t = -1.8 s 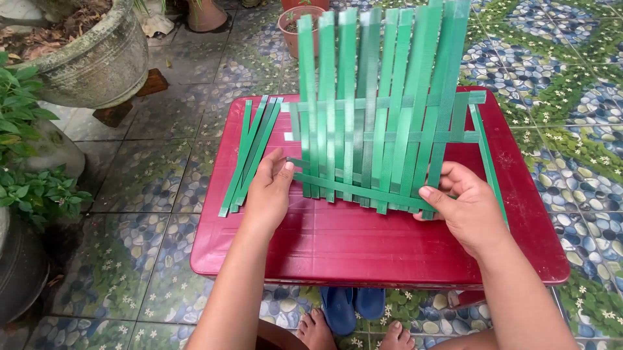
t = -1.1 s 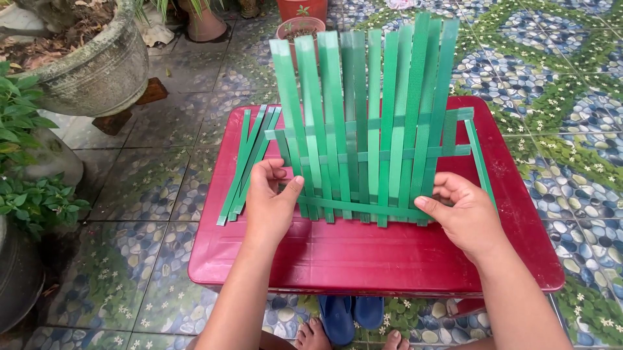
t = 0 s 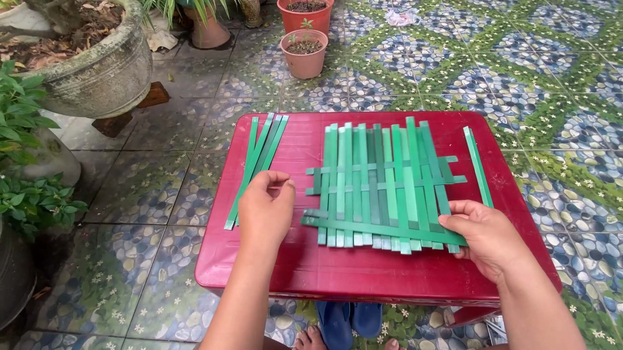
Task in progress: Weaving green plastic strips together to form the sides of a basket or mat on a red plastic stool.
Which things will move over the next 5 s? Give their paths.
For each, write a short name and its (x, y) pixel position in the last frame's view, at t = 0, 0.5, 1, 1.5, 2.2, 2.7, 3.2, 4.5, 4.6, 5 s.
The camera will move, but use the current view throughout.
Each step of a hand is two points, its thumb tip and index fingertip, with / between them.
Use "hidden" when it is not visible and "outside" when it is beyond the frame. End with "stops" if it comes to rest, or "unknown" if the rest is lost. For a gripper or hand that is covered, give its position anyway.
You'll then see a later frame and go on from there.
woven green strip mat: (380, 189) (380, 176) (354, 182) (346, 186) (359, 207) stops
left hand: (288, 183)/(290, 182) (355, 208)/(353, 208) (317, 195)/(312, 191) (293, 194)/(291, 188) (304, 209)/(290, 202) (294, 267)/(304, 223) (307, 271)/(319, 216) (298, 236)/(307, 204) (301, 239)/(310, 205) (284, 250)/(298, 210)
right hand: (441, 217)/(443, 207) (390, 222)/(396, 221) (423, 212)/(415, 211) (414, 200)/(424, 172) (413, 122)/(416, 111) (408, 134)/(407, 120) (404, 135)/(404, 121) stops

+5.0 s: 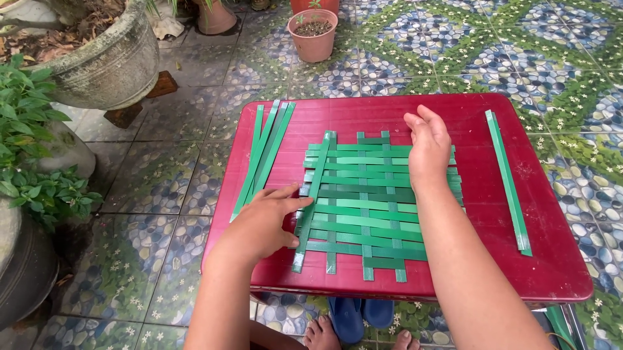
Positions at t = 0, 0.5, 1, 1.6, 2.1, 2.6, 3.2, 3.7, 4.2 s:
bunch of green plastic strips: (262, 160) (262, 160) (262, 160) (262, 160) (259, 162) (261, 165) (261, 165) (267, 167) (274, 171)
left hand: (293, 247)/(307, 204) (306, 247)/(309, 196) (302, 235)/(305, 205) (293, 209)/(293, 199) (252, 200)/(254, 185) (258, 208)/(259, 208) (262, 204)/(265, 203) (267, 196)/(243, 191) (263, 210)/(260, 214)
right hand: (418, 123)/(419, 106) (417, 124)/(418, 106) (415, 125)/(417, 107) (412, 122)/(415, 96) (549, 162)/(541, 134) (514, 190)/(504, 171) (508, 197)/(492, 176) (496, 198)/(479, 179) (492, 195)/(475, 180)

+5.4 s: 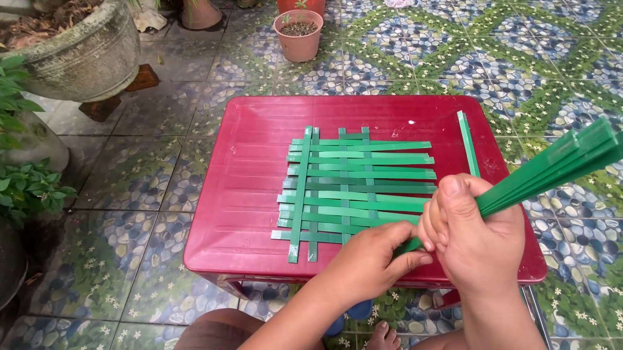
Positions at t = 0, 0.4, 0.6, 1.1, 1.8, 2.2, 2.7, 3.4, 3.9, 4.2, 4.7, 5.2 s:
bunch of green plastic strips: (511, 190) (449, 191) (453, 192) (382, 216) (368, 206) (300, 208) (248, 203) (251, 172) (245, 161) (243, 188) stops
single green plastic strip: hidden hidden hidden hidden hidden (397, 203) (442, 194) (486, 191) (485, 198) (479, 197) (470, 201) (463, 206)
left hand: (430, 261)/(424, 247) (414, 258)/(414, 254) (390, 241)/(413, 229) (375, 176)/(371, 154) (347, 165)/(343, 187) (282, 150)/(294, 147) (242, 150)/(223, 138) (253, 191)/(248, 162) (249, 175)/(239, 147) (378, 217)/(374, 205) (406, 254)/(400, 238) (395, 242)/(402, 237)
right hand: (449, 177)/(447, 223) (399, 197)/(409, 237) (402, 196)/(416, 234) (356, 219)/(377, 242) (363, 201)/(347, 220) (392, 187)/(368, 199) (440, 179)/(412, 183) (488, 176)/(473, 167) (482, 178)/(484, 166) (481, 182)/(479, 174) (472, 191)/(475, 175) (464, 194)/(473, 176)

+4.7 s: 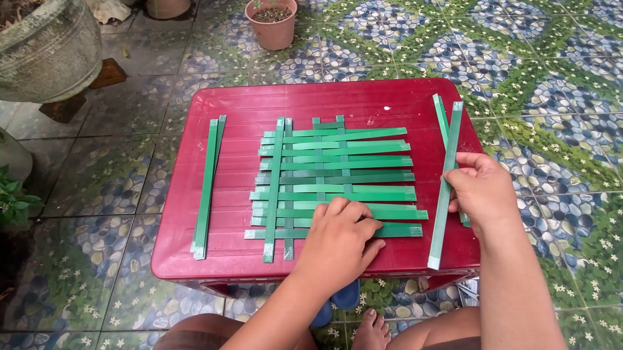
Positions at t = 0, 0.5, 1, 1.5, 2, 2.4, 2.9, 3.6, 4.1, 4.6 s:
single green plastic strip: (446, 185) (439, 190) (434, 194) (435, 195) (437, 195) (456, 203) (443, 210) (443, 204) (434, 202) (435, 202)
left hand: (383, 244)/(376, 228) (371, 233)/(378, 227) (323, 209)/(350, 201) (320, 209)/(349, 202) (329, 214)/(355, 208) (363, 227)/(375, 224) (370, 229)/(377, 226) (367, 227)/(377, 226) (336, 197)/(350, 189) (329, 205)/(353, 199)
right hand: (447, 175)/(450, 158) (440, 178)/(448, 159) (437, 182)/(446, 159) (437, 183)/(447, 159) (441, 184)/(451, 158) (455, 178)/(439, 176) (437, 190)/(423, 179) (438, 183)/(426, 178) stops

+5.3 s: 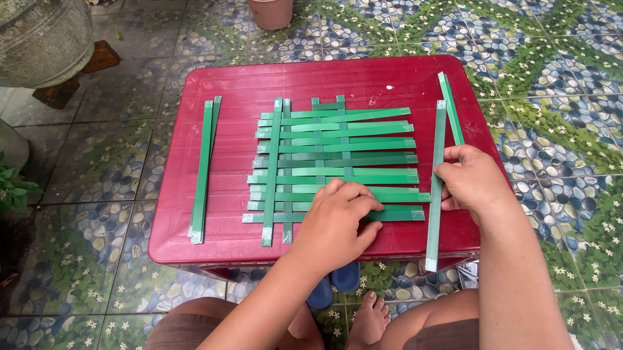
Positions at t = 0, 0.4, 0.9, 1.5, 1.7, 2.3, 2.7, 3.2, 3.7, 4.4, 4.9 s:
single green plastic strip: (436, 185) (444, 174) (443, 172) (443, 170) (442, 171) (439, 166) (439, 166) (438, 173) (439, 184) (444, 197) (445, 195)
left hand: (379, 224)/(380, 209) (335, 207)/(367, 194) (332, 198)/(360, 187) (330, 200)/(359, 186) (331, 199)/(360, 187) (333, 200)/(361, 192) (351, 213)/(362, 196) (374, 220)/(378, 211) (377, 224)/(378, 213) (369, 216)/(370, 208) (380, 214)/(376, 213)
right hand: (439, 168)/(433, 160) (452, 165)/(444, 160) (452, 164)/(444, 155) (453, 163)/(445, 152) (451, 163)/(444, 154) (446, 161)/(439, 150) (445, 162)/(437, 150) (445, 162)/(439, 152) (447, 167)/(442, 159) (438, 170)/(431, 163) (440, 166)/(431, 159)

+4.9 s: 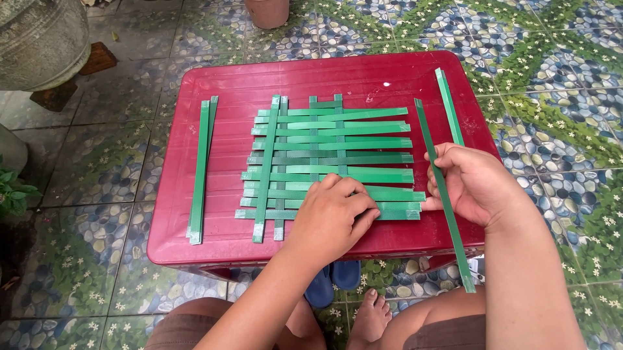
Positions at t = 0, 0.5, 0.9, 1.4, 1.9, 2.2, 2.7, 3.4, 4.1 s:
single green plastic strip: (443, 192) (444, 189) (440, 184) (446, 180) (467, 207) (458, 238) (449, 229) (437, 226) (435, 224)
left hand: (378, 212)/(374, 212) (380, 221)/(376, 220) (382, 220)/(375, 217) (378, 226)/(378, 216) (372, 218)/(371, 209) (368, 225)/(368, 213) (366, 218)/(366, 209) (372, 209)/(375, 205) (374, 217)/(375, 202)
right hand: (437, 164)/(428, 156) (441, 159)/(433, 151) (440, 156)/(438, 151) (447, 168)/(443, 157) (466, 163)/(439, 177) (432, 208)/(423, 200) (418, 199)/(409, 188) (403, 210)/(402, 187) (400, 210)/(402, 185)

